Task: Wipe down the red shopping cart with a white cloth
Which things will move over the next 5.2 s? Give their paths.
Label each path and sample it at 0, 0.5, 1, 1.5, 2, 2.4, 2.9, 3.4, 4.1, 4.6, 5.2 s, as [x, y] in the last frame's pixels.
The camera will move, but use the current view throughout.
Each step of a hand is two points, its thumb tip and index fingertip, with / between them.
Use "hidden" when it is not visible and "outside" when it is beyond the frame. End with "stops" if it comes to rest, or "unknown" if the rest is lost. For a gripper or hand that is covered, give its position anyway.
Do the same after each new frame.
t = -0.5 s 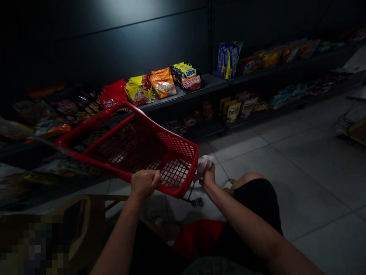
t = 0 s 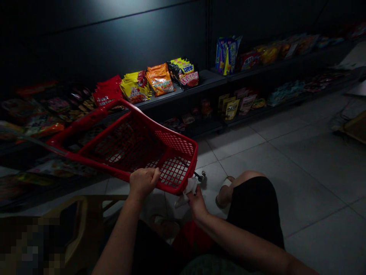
white cloth: [188, 191] [186, 194] [184, 197] [184, 204] [181, 207] [186, 201] [186, 197] [189, 197] [185, 196] [187, 190] [193, 180]
left hand: [157, 169]/[154, 178] [157, 169]/[155, 178] [157, 169]/[155, 179] [158, 169]/[156, 178] [156, 170]/[153, 179] [154, 171]/[152, 182] [152, 173]/[149, 183] [150, 173]/[147, 184] [149, 174]/[145, 185] stops

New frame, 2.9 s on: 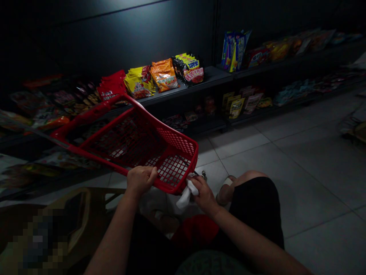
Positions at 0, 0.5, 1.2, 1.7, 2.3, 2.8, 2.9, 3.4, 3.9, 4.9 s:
white cloth: [188, 193] [191, 193] [187, 193] [189, 187] [195, 177] [198, 175] [198, 168] [192, 173] [191, 172] [191, 170]
right hand: [193, 190]/[187, 178] [193, 191]/[188, 180] [189, 188]/[186, 177] [193, 187]/[189, 174] [196, 179]/[195, 170] [196, 173]/[194, 167] [196, 173]/[195, 165] [199, 173]/[193, 162] [192, 176]/[191, 164] [194, 175]/[192, 165]

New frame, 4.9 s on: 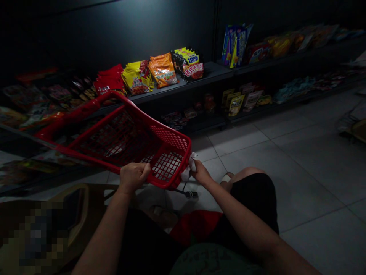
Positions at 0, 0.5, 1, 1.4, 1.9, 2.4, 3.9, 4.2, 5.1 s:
white cloth: [189, 167] [176, 202] [178, 191] [182, 197] [184, 199] [180, 203] [188, 181] [192, 181] [190, 178]
right hand: [193, 171]/[190, 162] [181, 199]/[178, 184] [180, 182]/[177, 182] [183, 188]/[181, 187] [183, 187]/[179, 192] [178, 200]/[178, 196] [187, 187]/[186, 180] [191, 179]/[188, 176] unknown

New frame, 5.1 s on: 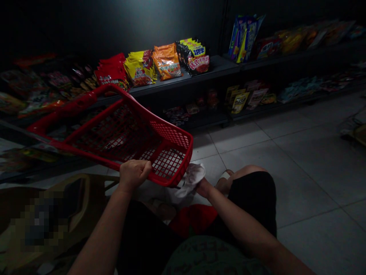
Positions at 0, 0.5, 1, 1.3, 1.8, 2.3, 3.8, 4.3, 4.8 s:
red shopping cart: [126, 135] [127, 136] [126, 137] [126, 137] [127, 134] [129, 139] [137, 147] [144, 146] [159, 158]
white cloth: [191, 173] [190, 171] [191, 171] [196, 167] [194, 159] [200, 158] [203, 168] [200, 148] [205, 174]
left hand: [148, 163]/[146, 172] [149, 163]/[147, 172] [149, 164]/[147, 172] [149, 163]/[147, 172] [148, 166]/[147, 174] [151, 164]/[150, 172] [153, 177]/[149, 188] [158, 173]/[153, 182] [142, 173]/[117, 159]

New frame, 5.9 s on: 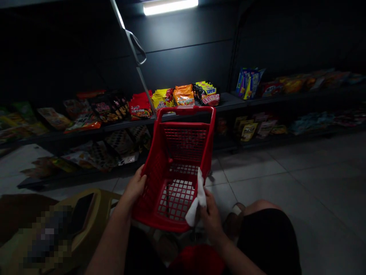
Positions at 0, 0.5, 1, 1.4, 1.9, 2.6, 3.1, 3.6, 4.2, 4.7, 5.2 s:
red shopping cart: [178, 169] [175, 168] [172, 164] [171, 165] [172, 160] [174, 159] [176, 159] [175, 157] [174, 155] [177, 157] [176, 158]
white cloth: [197, 199] [201, 201] [202, 196] [203, 191] [200, 201] [202, 201] [208, 203] [205, 219] [202, 216] [207, 205] [204, 203]
left hand: [146, 175]/[145, 163] [145, 175]/[144, 165] [145, 173]/[144, 164] [143, 173]/[142, 163] [145, 172]/[144, 163] [148, 170]/[146, 162] [148, 171]/[146, 161] [149, 170]/[147, 161] [148, 171]/[146, 161] [152, 171]/[148, 158] [197, 197]/[196, 186]
right hand: [200, 205]/[197, 194] [202, 190]/[200, 179] [204, 191]/[201, 177] [203, 186]/[199, 176] [201, 196]/[198, 184] [203, 198]/[197, 188] [206, 199]/[201, 192] [205, 214]/[200, 202] [203, 211]/[197, 203] [206, 201]/[201, 192] [204, 200]/[200, 191]

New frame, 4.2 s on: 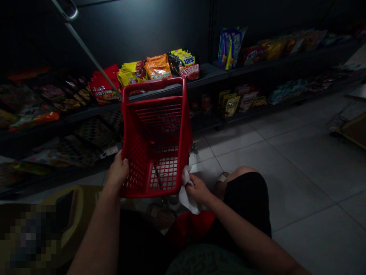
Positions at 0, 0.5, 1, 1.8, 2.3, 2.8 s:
white cloth: [188, 190] [192, 180] [189, 179] [187, 179] [185, 172] hidden
left hand: [127, 159]/[124, 150] [131, 158]/[123, 146] [180, 175]/[179, 165] [177, 179]/[175, 168] [175, 179]/[173, 170] [172, 181]/[172, 171]
right hand: [188, 186]/[183, 180] [191, 177]/[186, 170] [189, 177]/[185, 169] [186, 175]/[182, 166] [186, 168]/[183, 162] unknown

